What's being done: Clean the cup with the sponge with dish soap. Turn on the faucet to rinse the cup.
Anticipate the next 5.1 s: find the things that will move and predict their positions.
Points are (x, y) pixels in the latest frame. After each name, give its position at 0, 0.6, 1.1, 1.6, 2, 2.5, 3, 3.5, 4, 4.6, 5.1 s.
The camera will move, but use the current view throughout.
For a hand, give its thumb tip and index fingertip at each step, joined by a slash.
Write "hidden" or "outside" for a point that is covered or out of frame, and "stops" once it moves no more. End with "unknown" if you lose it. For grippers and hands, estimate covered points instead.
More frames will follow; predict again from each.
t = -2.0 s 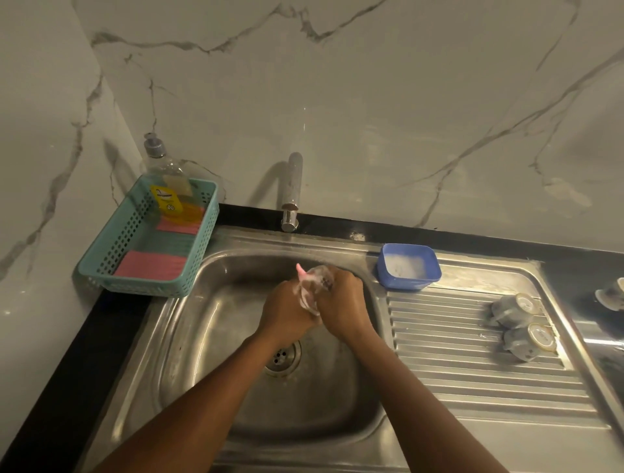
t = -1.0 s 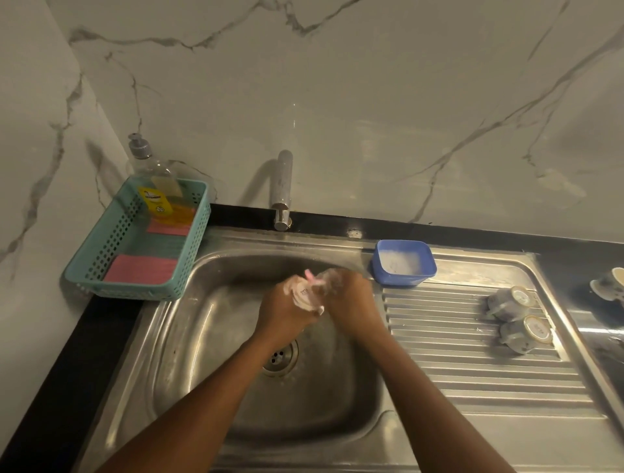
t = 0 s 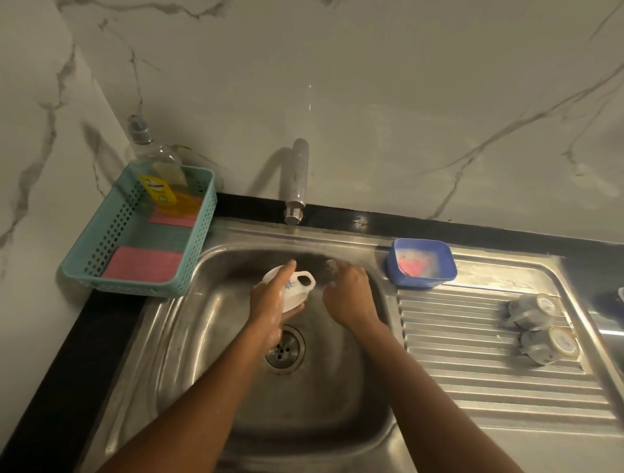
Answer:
white cup with blue pattern: (292, 289) (285, 276) (282, 282) (267, 311) (268, 306) (272, 302) (262, 299) (262, 297) (274, 276) (293, 274) (307, 271)
left hand: (295, 266)/(294, 277) (276, 248)/(292, 264) (274, 258)/(289, 268) (262, 283)/(273, 296) (262, 280)/(272, 292) (266, 276)/(277, 287) (255, 273)/(271, 281) (253, 269)/(268, 275) (261, 266)/(289, 271) (277, 265)/(291, 273) (292, 253)/(299, 258)
right hand: (330, 281)/(327, 259) (302, 234)/(297, 232) (286, 244)/(293, 234) (263, 283)/(261, 281) (273, 286)/(269, 272) (283, 287)/(271, 272) (254, 265)/(248, 269) (267, 270)/(262, 266) (269, 282)/(275, 263) (291, 275)/(295, 269) (301, 278)/(304, 271)

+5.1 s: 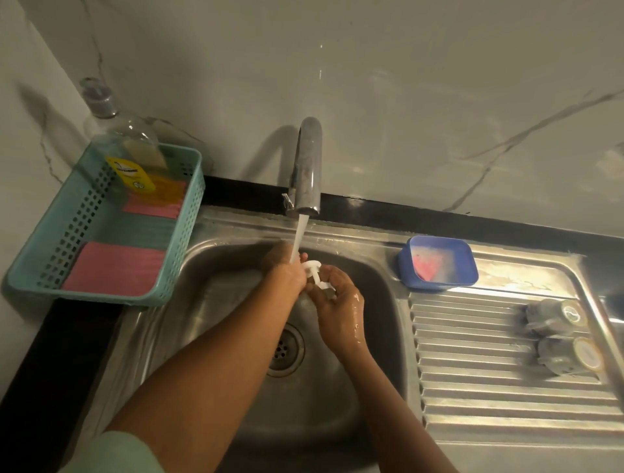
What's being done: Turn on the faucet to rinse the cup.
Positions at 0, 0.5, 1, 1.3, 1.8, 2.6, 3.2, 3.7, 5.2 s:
white cup with blue pattern: (314, 275) (286, 280) (288, 276) (286, 275) (286, 279) (281, 270) (283, 264) (278, 277) (291, 276)
left hand: (295, 249)/(302, 254) (282, 260)/(291, 260) (276, 255)/(289, 259) (266, 267)/(286, 274) (251, 287)/(267, 295) (274, 261)/(283, 261) (273, 248)/(289, 264) (273, 253)/(289, 266) (285, 249)/(302, 261)
right hand: (307, 283)/(311, 275) (287, 265)/(282, 272) (269, 295)/(282, 268) (267, 291)/(287, 264) (270, 298)/(285, 272) (283, 256)/(276, 275) (273, 266)/(263, 271) (276, 273)/(269, 278) (289, 263)/(274, 266)

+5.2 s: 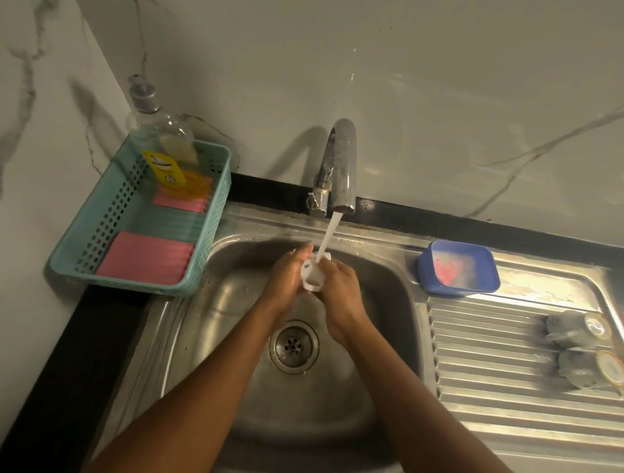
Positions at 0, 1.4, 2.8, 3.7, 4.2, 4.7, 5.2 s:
white cup with blue pattern: (313, 274) (313, 280) (311, 278) (303, 278) (304, 285) (313, 281) (312, 278)
left hand: (308, 247)/(324, 260) (306, 254)/(317, 257) (274, 278)/(292, 287) (288, 267)/(305, 277) (285, 268)/(289, 274) (280, 250)/(302, 262) (306, 270)/(310, 270)
right hand: (312, 261)/(297, 264) (315, 267)/(308, 276) (307, 300)/(303, 295) (295, 282)/(312, 268) (299, 266)/(284, 276) (295, 301)/(308, 274) (305, 294)/(314, 263)

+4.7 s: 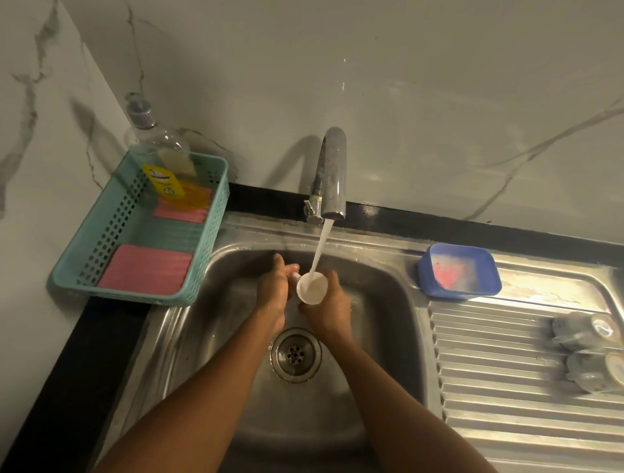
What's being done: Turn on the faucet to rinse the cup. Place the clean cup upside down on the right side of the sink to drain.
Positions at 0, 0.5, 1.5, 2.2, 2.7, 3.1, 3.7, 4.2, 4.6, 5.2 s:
white cup with blue pattern: (312, 288) (311, 285) (333, 306) (328, 345) (367, 357) (359, 364) (446, 421) (315, 439) (432, 420) (371, 452)
left hand: (278, 258)/(301, 269) (305, 277)/(309, 277) (298, 253)/(299, 227) (310, 288)/(313, 304) (394, 316)/(396, 349) (357, 382)/(349, 356) (538, 409)/(499, 374) (325, 416)/(333, 428) (498, 379)/(475, 365) (363, 414)/(367, 421)
right hand: (294, 309)/(307, 281) (305, 301)/(313, 270) (314, 317)/(340, 300) (316, 334)/(321, 336) (347, 307)/(338, 325) (346, 380)/(359, 349) (419, 358)/(412, 319) (309, 407)/(308, 404) (410, 355)/(400, 333) (351, 433)/(345, 409)

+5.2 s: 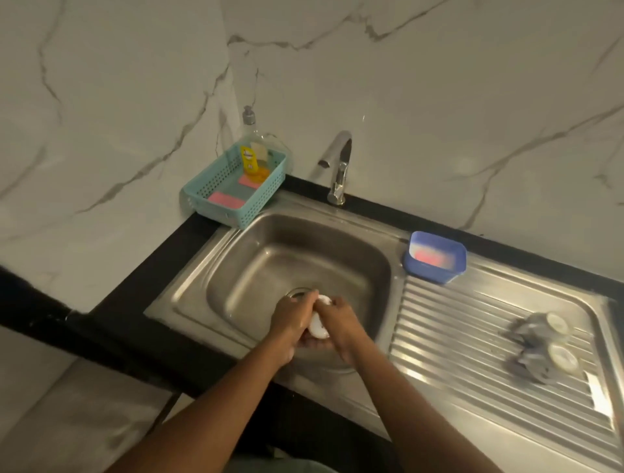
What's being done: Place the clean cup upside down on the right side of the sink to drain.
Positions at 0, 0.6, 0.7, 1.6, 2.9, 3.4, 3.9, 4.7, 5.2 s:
white cup with blue pattern: (320, 318) (329, 245) (314, 341) (315, 351) (510, 296) (513, 306) stops
left hand: (318, 285)/(323, 301) (330, 266)/(329, 272) (326, 308)/(329, 325) (309, 316)/(321, 329) (489, 305)/(489, 304) (489, 315)/(489, 315) (491, 314)/(490, 314) (484, 317)/(485, 306) (482, 363)/(486, 356)
right hand: (308, 293)/(313, 295) (319, 269)/(318, 271) (308, 311)/(300, 325) (306, 319)/(303, 333) (506, 301)/(511, 280) (527, 309)/(533, 284) (550, 332)/(539, 303) (547, 325)/(565, 300) (529, 376)/(547, 356)

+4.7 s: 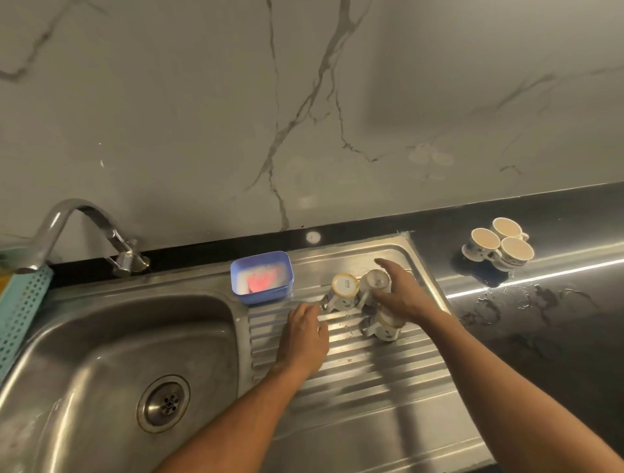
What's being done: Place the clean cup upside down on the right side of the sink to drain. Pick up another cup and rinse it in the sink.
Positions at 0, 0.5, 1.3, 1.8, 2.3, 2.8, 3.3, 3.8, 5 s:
white cup with brown residue: (513, 254) (513, 254) (513, 254) (517, 253) (511, 252) (501, 315) (382, 426) outside (106, 324)
left hand: (322, 320)/(322, 306) (332, 376)/(336, 361) (495, 329)/(496, 327) (540, 289)/(520, 259) (523, 289)/(509, 270) (511, 350)/(502, 320) (358, 460)/(347, 414) outside (107, 269)/(113, 262)
right hand: (372, 294)/(376, 261) (370, 362)/(376, 333) (503, 326)/(498, 310) (523, 270)/(533, 256) (507, 264)/(526, 247) (497, 337)/(512, 302) outside/(379, 420) outside/(155, 456) (85, 344)/(106, 310)

